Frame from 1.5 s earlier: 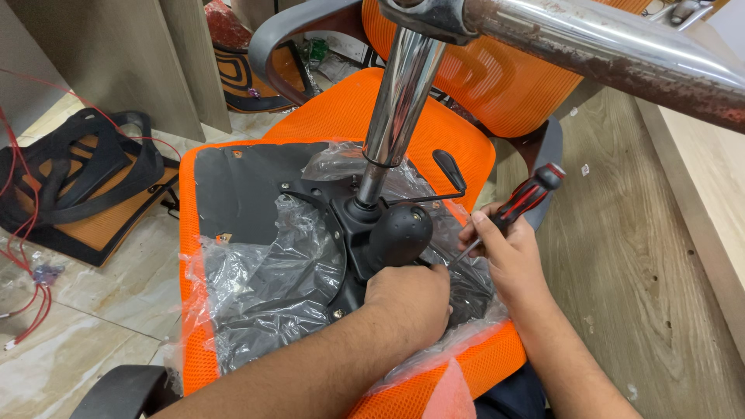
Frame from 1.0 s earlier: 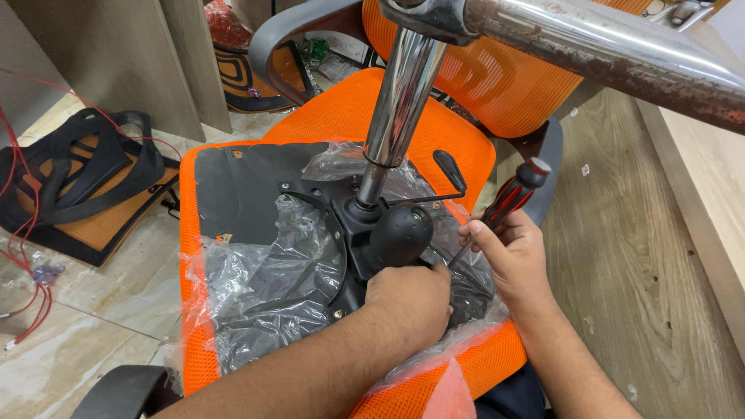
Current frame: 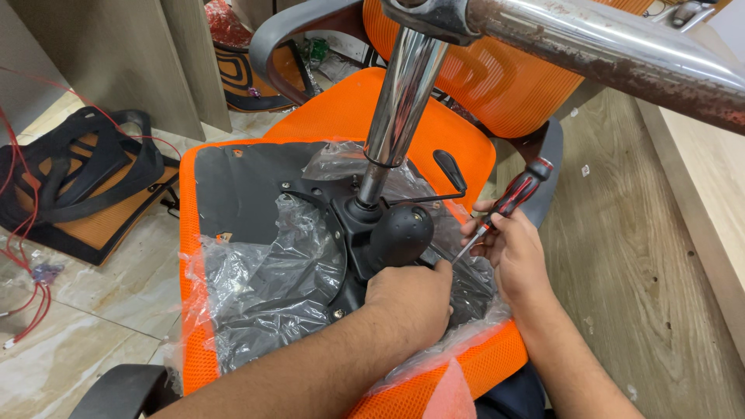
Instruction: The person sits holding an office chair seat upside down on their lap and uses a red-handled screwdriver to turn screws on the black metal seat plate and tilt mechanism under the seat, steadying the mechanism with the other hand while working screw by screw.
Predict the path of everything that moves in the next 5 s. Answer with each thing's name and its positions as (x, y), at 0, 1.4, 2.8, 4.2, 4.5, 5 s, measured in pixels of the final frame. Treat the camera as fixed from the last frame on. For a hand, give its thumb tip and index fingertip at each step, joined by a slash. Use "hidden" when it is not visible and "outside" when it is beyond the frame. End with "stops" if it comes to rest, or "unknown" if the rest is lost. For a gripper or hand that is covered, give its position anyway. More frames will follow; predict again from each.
right hand: (499, 216)/(481, 207) (499, 217)/(482, 208) (498, 214)/(480, 207) (487, 212)/(478, 215) (472, 222)/(476, 216) (491, 215)/(477, 210)

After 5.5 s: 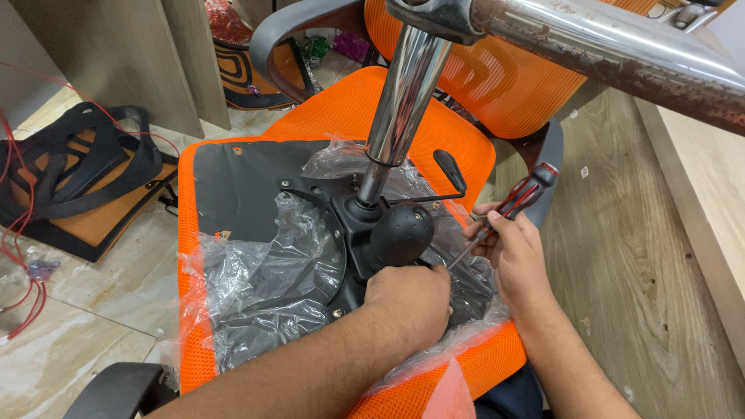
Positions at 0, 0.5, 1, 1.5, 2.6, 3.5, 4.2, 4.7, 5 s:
red and black screwdriver: (509, 207) (513, 211) (499, 202) (508, 213) (511, 213) (489, 201) (501, 206) (500, 204) (507, 210)
right hand: (497, 214)/(481, 210) (482, 217)/(482, 221) (476, 219)/(480, 217) (503, 231)/(480, 212) (480, 223)/(483, 222) (474, 225)/(471, 220) (481, 225)/(473, 217) (487, 222)/(475, 218) (473, 224)/(479, 223)

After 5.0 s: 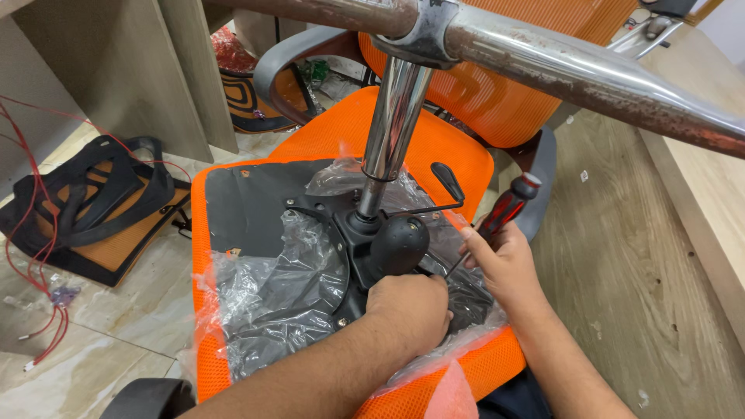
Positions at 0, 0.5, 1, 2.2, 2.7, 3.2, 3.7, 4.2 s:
left hand: (446, 318)/(427, 302) (446, 319)/(426, 302) (446, 320)/(425, 305) (443, 320)/(427, 300) (435, 336)/(417, 302) (442, 242)/(414, 219) (414, 171)/(373, 173) (416, 177)/(404, 163)

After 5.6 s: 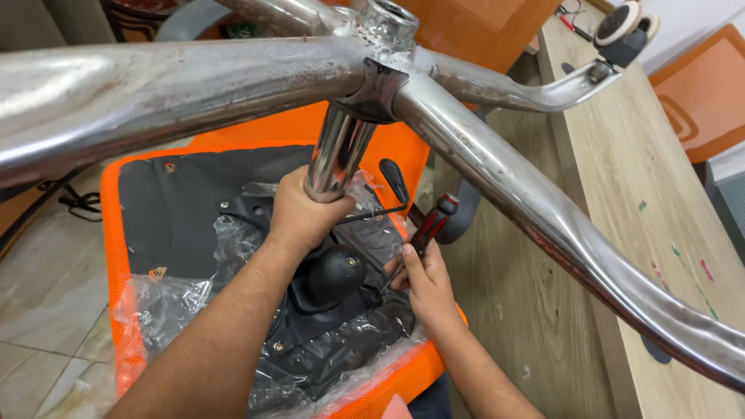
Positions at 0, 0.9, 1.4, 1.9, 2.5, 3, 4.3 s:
red and black screwdriver: (426, 233) (433, 235) (411, 240) (406, 235) (403, 232) stops
orange chair seat with chrome base: (289, 265) (281, 281) (293, 272) (289, 269) (292, 275) (288, 273) (289, 269)
left hand: (352, 200)/(339, 187) (409, 298)/(418, 276) (403, 275)/(395, 251) (404, 262)/(400, 256) stops
right hand: (408, 247)/(403, 245) (407, 256)/(407, 241) (402, 268)/(394, 250) outside outside outside outside

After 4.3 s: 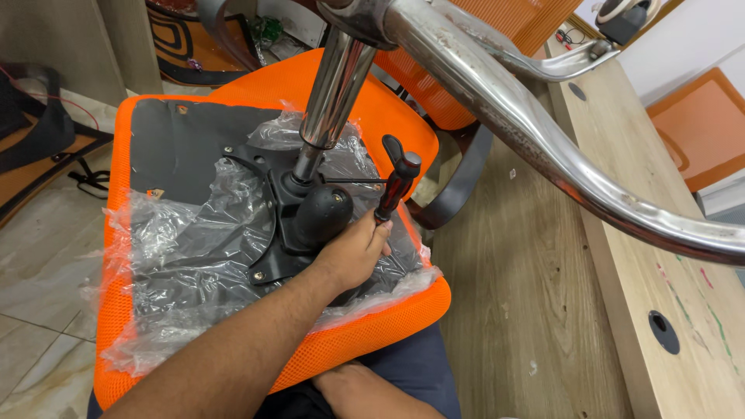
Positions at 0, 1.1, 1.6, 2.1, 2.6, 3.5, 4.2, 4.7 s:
right hand: (308, 406)/(301, 386) outside outside (374, 418)/(328, 395) outside/(333, 407) (357, 418)/(363, 395) outside/(329, 378) (426, 230)/(437, 200)

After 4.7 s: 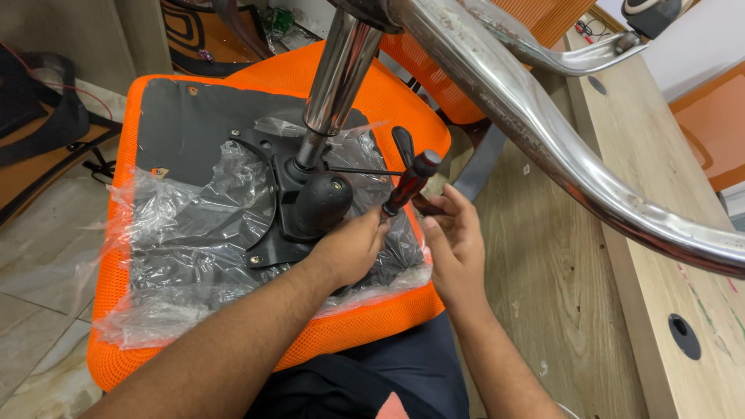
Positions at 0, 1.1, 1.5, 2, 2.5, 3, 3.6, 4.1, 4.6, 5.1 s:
red and black screwdriver: (399, 198) (428, 213) (425, 214) (416, 210) (412, 194) (404, 184) (420, 193) stops
orange chair seat with chrome base: (274, 209) (262, 214) (256, 210) (253, 214) (255, 226) (248, 227) (259, 219) (252, 226) (254, 224) (258, 220)
left hand: (385, 229)/(383, 223) (355, 219)/(322, 167) (339, 219)/(328, 171) (337, 218)/(323, 167) (345, 225)/(326, 176) (362, 221)/(325, 186) (377, 274)/(393, 260) (390, 275)/(375, 220) (382, 281)/(379, 207) (379, 285)/(382, 215)
right hand: (427, 223)/(439, 193) (413, 212)/(396, 215) (409, 213)/(393, 216) (398, 213)/(382, 213) (391, 206)/(378, 208) (388, 198)/(373, 203) (412, 209)/(386, 199) (396, 206)/(390, 212) (406, 210)/(394, 199) (398, 212)/(399, 204)

